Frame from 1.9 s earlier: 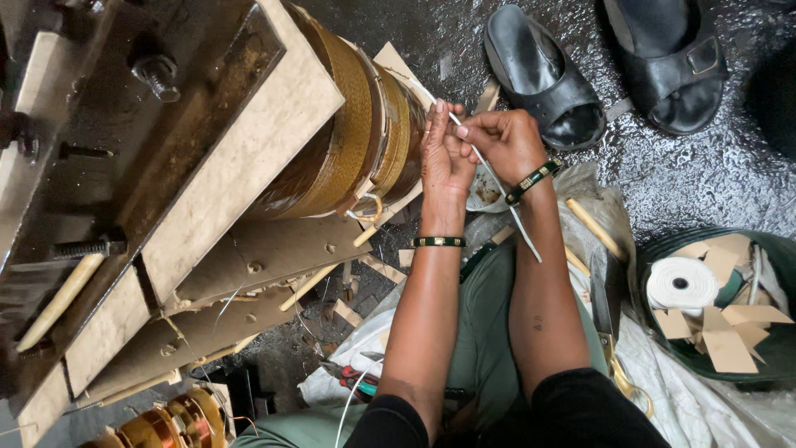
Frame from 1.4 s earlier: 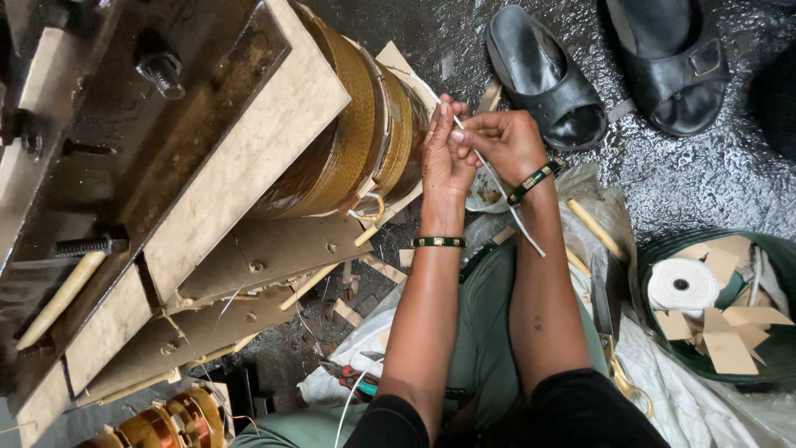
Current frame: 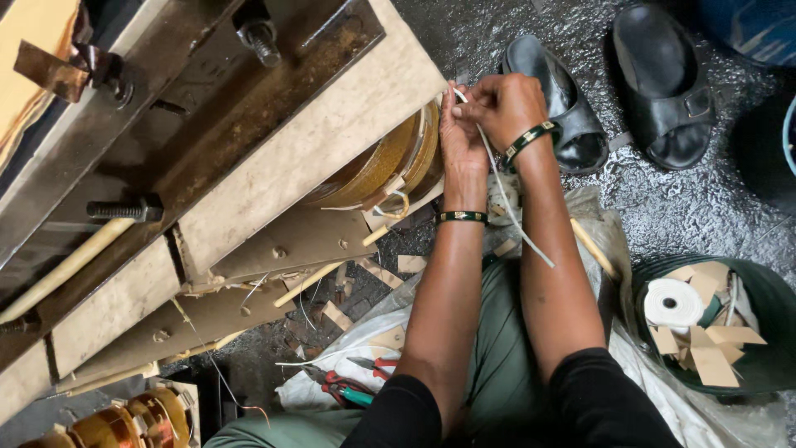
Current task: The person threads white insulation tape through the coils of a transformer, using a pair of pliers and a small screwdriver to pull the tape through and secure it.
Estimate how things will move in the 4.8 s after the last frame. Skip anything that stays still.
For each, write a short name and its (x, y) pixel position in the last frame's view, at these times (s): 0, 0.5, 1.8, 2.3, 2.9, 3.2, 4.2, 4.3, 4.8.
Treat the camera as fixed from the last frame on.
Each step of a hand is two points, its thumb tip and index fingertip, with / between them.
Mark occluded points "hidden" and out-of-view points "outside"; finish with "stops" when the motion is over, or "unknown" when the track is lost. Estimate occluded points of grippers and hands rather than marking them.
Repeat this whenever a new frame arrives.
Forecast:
white insulated lead wire: (500, 184) (481, 203) (448, 191) (445, 185) (448, 182) (442, 191) (455, 187) (453, 187) (445, 179)
left hand: (450, 95)/(463, 96) (453, 171)/(470, 154) (440, 180)/(453, 170) (444, 176)/(449, 172) (441, 176)/(448, 171) (437, 179)/(446, 179) (449, 192)/(461, 184) (451, 194)/(461, 182) (447, 193)/(452, 193)
right hand: (458, 109)/(472, 97) (450, 113)/(455, 102) (436, 102)/(433, 89) (426, 111)/(429, 110) (421, 117)/(429, 110) (428, 111)/(428, 104) (430, 108)/(427, 99) (430, 109)/(425, 100) (426, 121)/(432, 111)

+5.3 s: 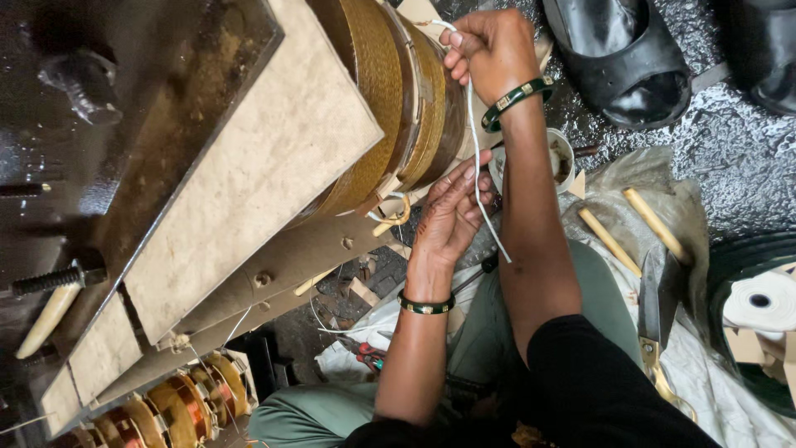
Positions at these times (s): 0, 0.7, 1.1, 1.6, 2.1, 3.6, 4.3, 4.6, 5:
white insulated lead wire: (475, 139) (441, 164) (439, 160) (458, 152) (470, 132) (474, 137) (441, 182) (453, 180) (437, 190)
left hand: (472, 174)/(488, 156) (434, 192)/(456, 184) (428, 267)/(433, 254) (459, 264)/(461, 269) (509, 268)/(511, 271) (501, 284)/(503, 288) (412, 280)/(408, 278) (430, 285)/(429, 287) (397, 275)/(393, 270)
right hand: (454, 30)/(445, 36) (444, 22)/outside (464, 23)/(460, 26) (463, 35)/(470, 26) (443, 17)/(448, 15) (436, 5)/outside (479, 101)/(473, 99) (475, 122)/(477, 96) (463, 136)/(464, 115)

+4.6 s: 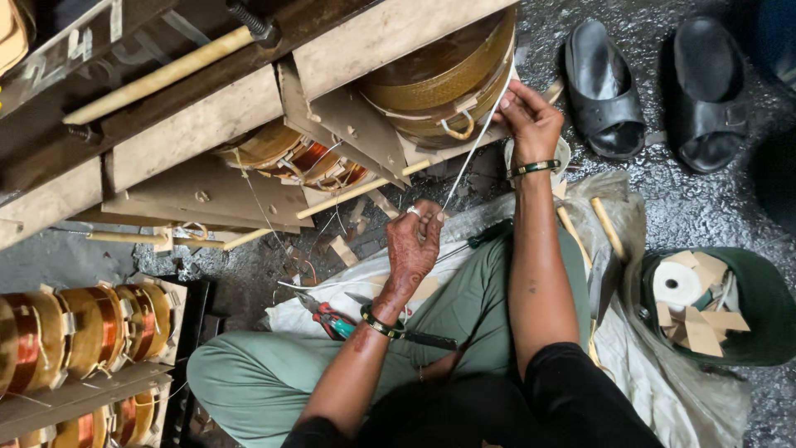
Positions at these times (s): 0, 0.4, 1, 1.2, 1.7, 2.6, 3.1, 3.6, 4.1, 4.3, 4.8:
white insulated lead wire: (483, 131) (465, 137) (456, 142) (459, 142) (457, 150) (467, 155) (498, 123) (509, 120) (503, 104) (501, 107) (486, 126)
short yellow insulating tube: (573, 236) (573, 236) (573, 236) (573, 236) (573, 236) (576, 224) (578, 211) (571, 88) (549, 85) (547, 89) (478, 189)
left hand: (439, 212)/(438, 213) (404, 205)/(402, 199) (405, 202)/(403, 201) (404, 201)/(402, 200) (402, 204)/(400, 203) (412, 208)/(411, 209) (423, 202)/(420, 202) (466, 218)/(470, 213) (438, 184)/(436, 177) (435, 183)/(433, 175) (434, 195)/(435, 194)
right hand: (505, 99)/(510, 83) (494, 106)/(501, 89) (481, 120)/(497, 92) (484, 119)/(502, 91) (484, 127)/(506, 102) (598, 224)/(629, 223) (575, 225)/(596, 219) (555, 83)/(555, 81) (519, 86)/(522, 81) (517, 90)/(519, 86) (490, 174)/(480, 170)

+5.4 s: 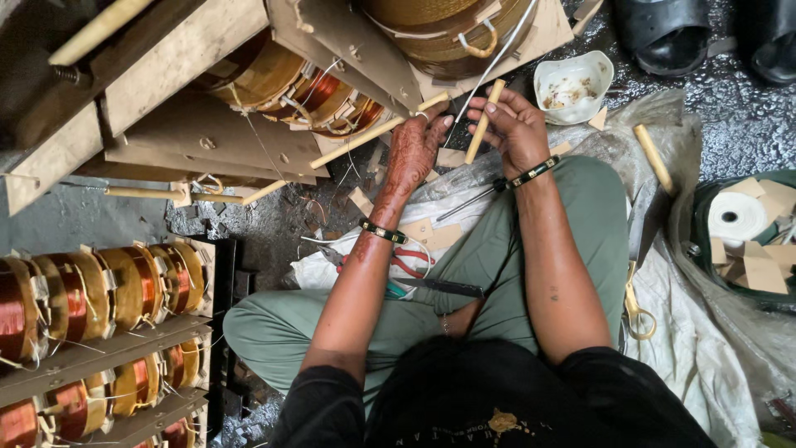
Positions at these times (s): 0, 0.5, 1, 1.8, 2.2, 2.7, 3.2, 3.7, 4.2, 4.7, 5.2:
white insulated lead wire: (491, 65) (491, 62) (494, 62) (499, 66) (501, 65) (520, 52) (526, 29) (522, 25) (456, 113) (457, 115) (492, 129)
short yellow insulating tube: (484, 122) (475, 140) (454, 179) (456, 163) (460, 156) (482, 121) (490, 86) (487, 72) (491, 65) (489, 65) (510, 70)
left hand: (453, 123)/(449, 107) (455, 124)/(461, 113) (466, 123)/(470, 112) (468, 120)/(469, 119) (465, 119)/(471, 116) (456, 155)/(463, 146) (460, 144)/(467, 139) (440, 132)/(449, 111) (432, 140)/(449, 109) (429, 151)/(449, 106) (461, 159)/(486, 123)
right hand: (490, 105)/(488, 92) (472, 151)/(472, 136) (457, 172)/(457, 163) (460, 150)/(460, 145) (462, 143)/(462, 138) (489, 107)/(487, 97) (502, 70)/(502, 58) (501, 54)/(502, 50) (505, 45)/(515, 32) (500, 56)/(526, 17) (526, 46)/(536, 17)

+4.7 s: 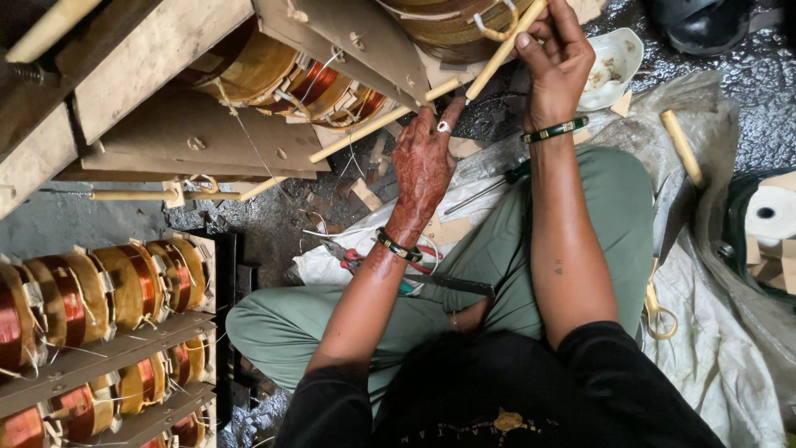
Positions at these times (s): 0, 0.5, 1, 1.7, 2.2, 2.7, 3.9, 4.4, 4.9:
white insulated lead wire: (468, 103) (506, 119) (495, 114) (464, 96) (463, 90) (463, 93) hidden outside outside
short yellow insulating tube: (505, 50) (527, 56) (523, 54) (508, 51) (509, 48) (511, 51) (513, 49) (509, 33) (512, 27)
left hand: (438, 143)/(459, 95) (472, 152)/(501, 114) (463, 146)/(490, 107) (443, 132)/(453, 92) (444, 126)/(448, 92) (443, 128)/(448, 94) (446, 126)/(447, 102) (466, 82)/(456, 90) (478, 74)/(475, 59)
right hand: (516, 39)/outside (546, 26)/outside (544, 29)/outside (521, 42)/(560, 1) (511, 47)/(538, 19) (505, 64)/(532, 34) (461, 94)/(462, 95) (453, 98)/(460, 95) (465, 90)/(476, 105)

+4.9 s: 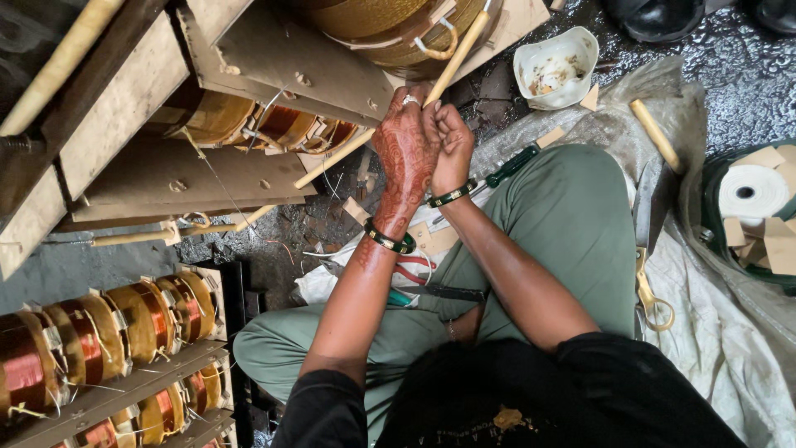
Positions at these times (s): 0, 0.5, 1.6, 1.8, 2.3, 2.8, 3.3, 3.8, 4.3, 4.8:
white insulated lead wire: (488, 5) hidden outside outside outside outside outside outside (529, 19) (540, 4)
short yellow insulating tube: (458, 57) (470, 55) (464, 53) (469, 52) (473, 51) (478, 52) (471, 64) (466, 78) (490, 82) (500, 70)
left hand: (432, 105)/(427, 91) (455, 107)/(449, 86) (418, 109)/(416, 99) (417, 123)/(413, 95) (433, 104)/(429, 104) (436, 108)/(435, 102) (436, 117)/(433, 104) (444, 117)/(441, 105) (471, 112)/(473, 110) (472, 113)/(467, 116)
right hand: (425, 118)/(436, 131) (439, 124)/(448, 134) (428, 118)/(423, 113) (431, 115)/(430, 117) (429, 118)/(428, 112) (429, 122)/(430, 110) (398, 106)/(374, 91) (384, 118)/(361, 86) (463, 110)/(451, 84) (480, 112)/(484, 102)

